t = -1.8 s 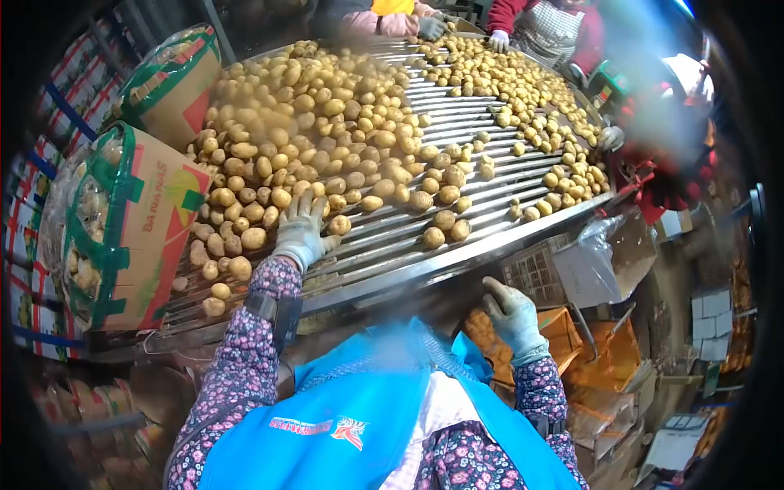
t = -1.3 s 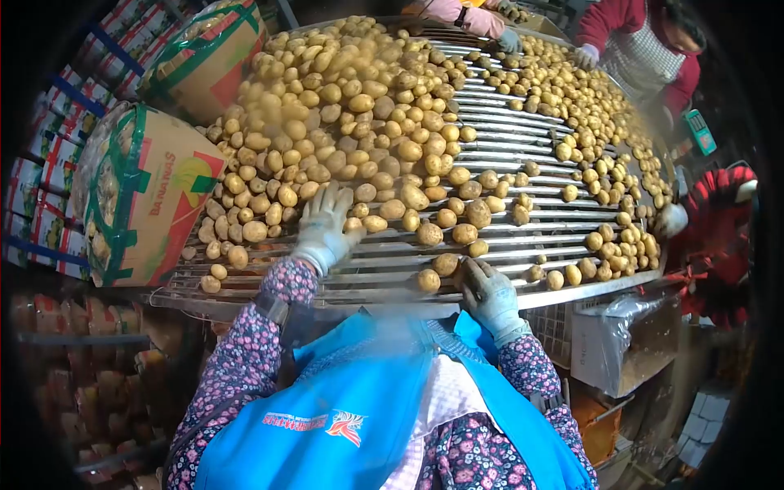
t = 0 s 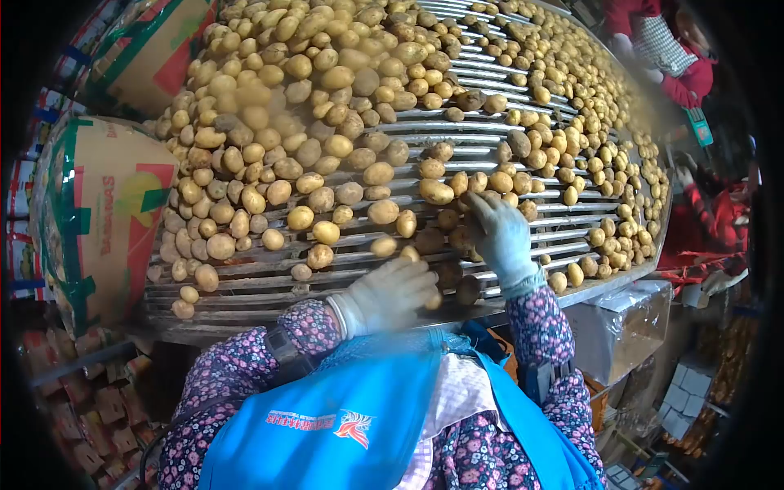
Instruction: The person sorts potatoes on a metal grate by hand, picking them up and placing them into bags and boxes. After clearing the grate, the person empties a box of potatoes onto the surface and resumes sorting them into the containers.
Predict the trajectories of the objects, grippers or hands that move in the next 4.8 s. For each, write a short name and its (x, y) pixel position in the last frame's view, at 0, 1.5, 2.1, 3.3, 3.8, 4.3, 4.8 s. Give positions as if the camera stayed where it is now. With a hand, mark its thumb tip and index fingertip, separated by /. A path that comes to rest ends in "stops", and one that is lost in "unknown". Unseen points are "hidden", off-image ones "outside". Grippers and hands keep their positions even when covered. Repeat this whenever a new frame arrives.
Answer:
handful of small potatoes: hidden hidden (330, 285) (394, 290) (385, 272) (405, 281) (401, 273)
left hand: (405, 303)/(420, 276) (347, 228)/(360, 206) (326, 263)/(342, 265) (392, 264)/(409, 275) (387, 259)/(393, 259) (386, 244)/(412, 269) (390, 258)/(407, 263)
right hand: (471, 222)/(470, 197) (449, 283)/(444, 255) (489, 253)/(485, 225) (545, 183)/(541, 167) (580, 163)/(588, 153) (422, 238)/(422, 205) (576, 190)/(584, 165)

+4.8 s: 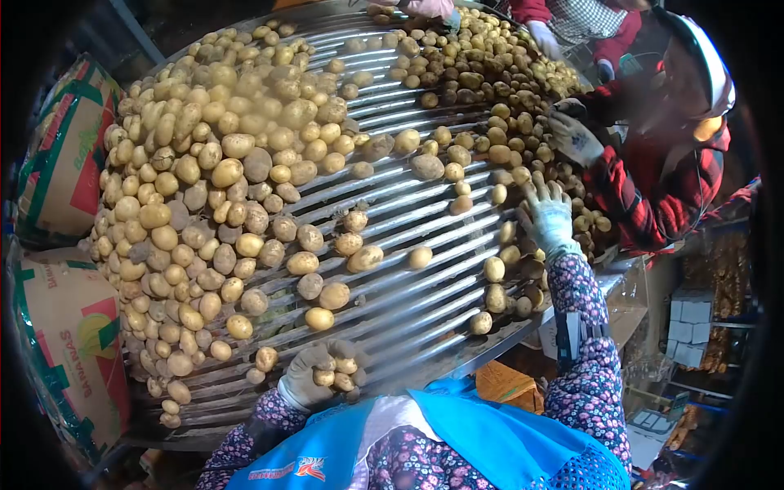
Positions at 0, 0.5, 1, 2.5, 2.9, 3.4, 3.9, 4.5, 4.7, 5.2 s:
handful of small potatoes: (339, 370) (334, 362) (336, 359) (329, 362) (341, 410) (291, 426) (288, 416) (353, 413) (360, 416) (247, 440)
left hand: (325, 359)/(343, 358) (322, 346)/(328, 362) (327, 350)/(339, 349) (316, 341)/(335, 323) (316, 378)/(339, 385) (265, 413)/(281, 394) (265, 402)/(280, 386) (336, 390)/(359, 380) (333, 399)/(361, 390) (243, 440)/(236, 418)
right hand: (515, 211)/(519, 181) (388, 164)/(385, 134) (433, 301)/(420, 277) (379, 160)/(376, 153) (352, 391)/(336, 370) (549, 277)/(545, 261) (538, 265)/(543, 256) (482, 304)/(485, 290) (386, 398)/(374, 372) (284, 387)/(256, 371)

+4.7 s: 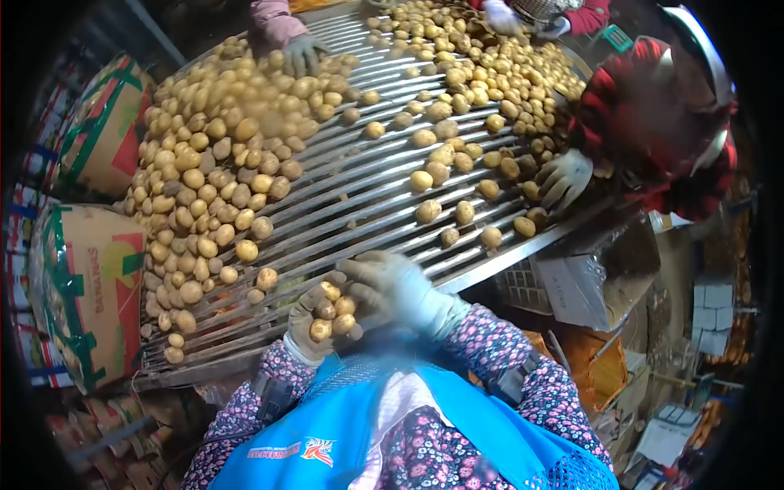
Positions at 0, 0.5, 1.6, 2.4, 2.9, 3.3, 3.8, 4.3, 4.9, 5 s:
handful of small potatoes: (334, 311) (231, 337) (215, 340) (249, 299) (352, 320) (334, 293) (333, 254) (475, 370) (596, 462) hidden
few potatoes: hidden hidden hidden hidden hidden hidden (411, 184) (526, 386) outside outside
left hand: (311, 291)/(336, 281) (228, 341)/(225, 311) (196, 324)/(208, 307) (230, 280)/(248, 271) (335, 292)/(375, 281) (307, 257)/(349, 260) (319, 218)/(351, 228) (498, 336)/(508, 356) (610, 450)/(602, 455) (610, 448)/(602, 452)
right hand: (360, 293)/(348, 264) (274, 292)/(251, 272) (220, 296)/(206, 285) (284, 252)/(272, 231) (369, 282)/(372, 238) (423, 201)/(420, 183) (391, 204)/(397, 172) (525, 394)/(535, 364) outside outside

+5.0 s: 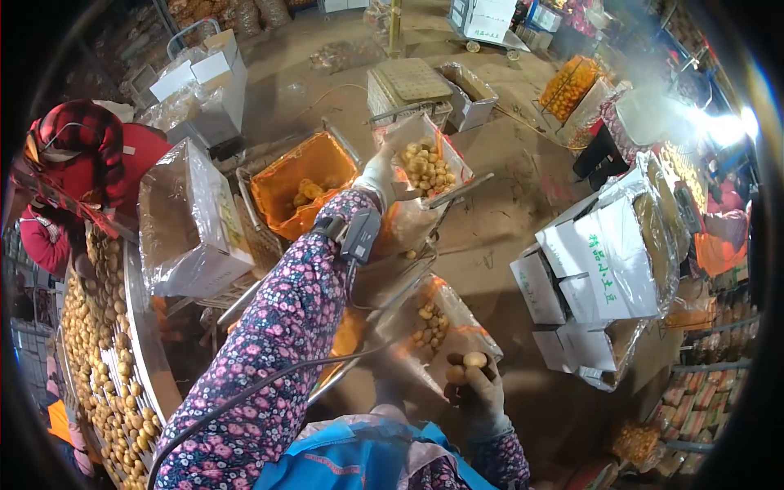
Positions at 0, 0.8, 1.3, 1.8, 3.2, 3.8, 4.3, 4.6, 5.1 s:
left hand: (391, 144)/(404, 154) (195, 478)/(189, 469) outside outside (166, 468)/(157, 463) outside/(162, 478) outside/(166, 481) (166, 489)/(162, 481) outside/(162, 482)
right hand: (459, 375)/(468, 348) (290, 279)/(285, 274) outside (188, 476)/(173, 475) (124, 438)/(121, 435) (150, 472)/(148, 471) (115, 436)/(114, 435) (129, 456)/(127, 451) (125, 463)/(125, 458)

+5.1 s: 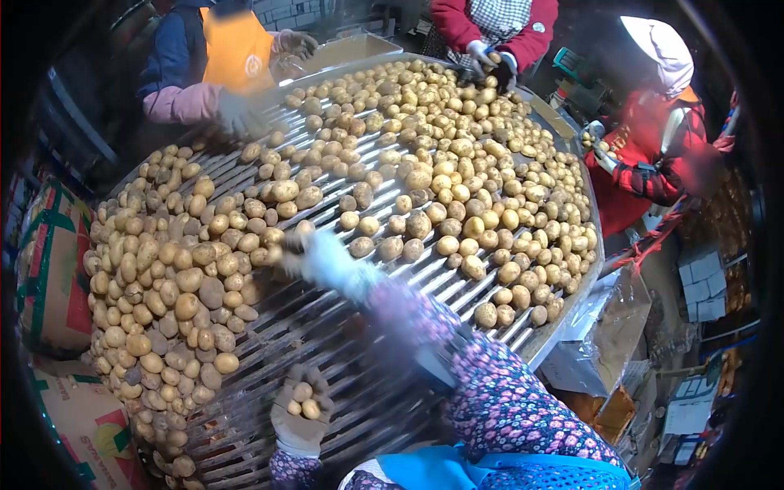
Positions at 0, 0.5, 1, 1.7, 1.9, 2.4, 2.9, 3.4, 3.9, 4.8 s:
handful of small potatoes: (304, 401) (344, 423) (532, 479) (623, 475) hidden hidden hidden hidden hidden hidden
pile of potatoes: (178, 282) (178, 282) (178, 282) (178, 282) (178, 282) (178, 282) (147, 302) (172, 262) (176, 282) (190, 306)
left hand: (286, 383)/(296, 369) (331, 404)/(340, 389) outside/(531, 473) (588, 463)/(600, 456) (553, 452)/(564, 441) (290, 459)/(264, 440) (117, 348)/(100, 341) (103, 336)/(102, 326) (213, 271)/(189, 262) (157, 448)/(147, 448)
right hand: (281, 259)/(287, 250) (366, 433)/(360, 401) outside/(488, 484) (629, 477)/(627, 472) (618, 463)/(616, 456) (556, 401)/(552, 384) (160, 362)/(132, 340) (142, 345)/(138, 320) (242, 260)/(243, 242) (182, 418)/(165, 399)

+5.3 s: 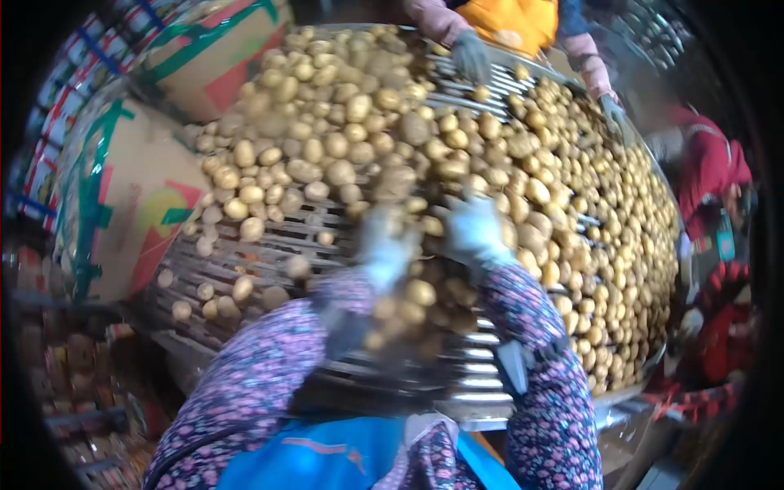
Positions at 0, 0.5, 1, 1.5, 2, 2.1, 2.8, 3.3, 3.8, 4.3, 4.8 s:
pile of potatoes: (368, 165) (271, 163) (271, 163) (252, 119) (302, 115) (293, 109) (400, 172) (489, 212) (508, 240) (493, 246) (512, 244)
left hand: (416, 226)/(402, 200) (213, 283)/(199, 270) (257, 265)/(242, 241) (232, 208)/(214, 193) (249, 190)/(234, 169) (268, 191)/(258, 174) (452, 204)/(441, 165) (292, 112)/(271, 102) (478, 177)/(472, 149) (420, 295)/(420, 261) (496, 200)/(501, 169)
right hand: (434, 243)/(436, 213) (538, 253)/(551, 212) (379, 301)/(365, 270) (218, 130)/(234, 113) (249, 153)/(264, 141) (263, 154)/(277, 140) (501, 166)/(494, 148) (380, 305)/(383, 284) (406, 336)/(405, 305) (561, 274)/(579, 261) (617, 335)/(607, 311)

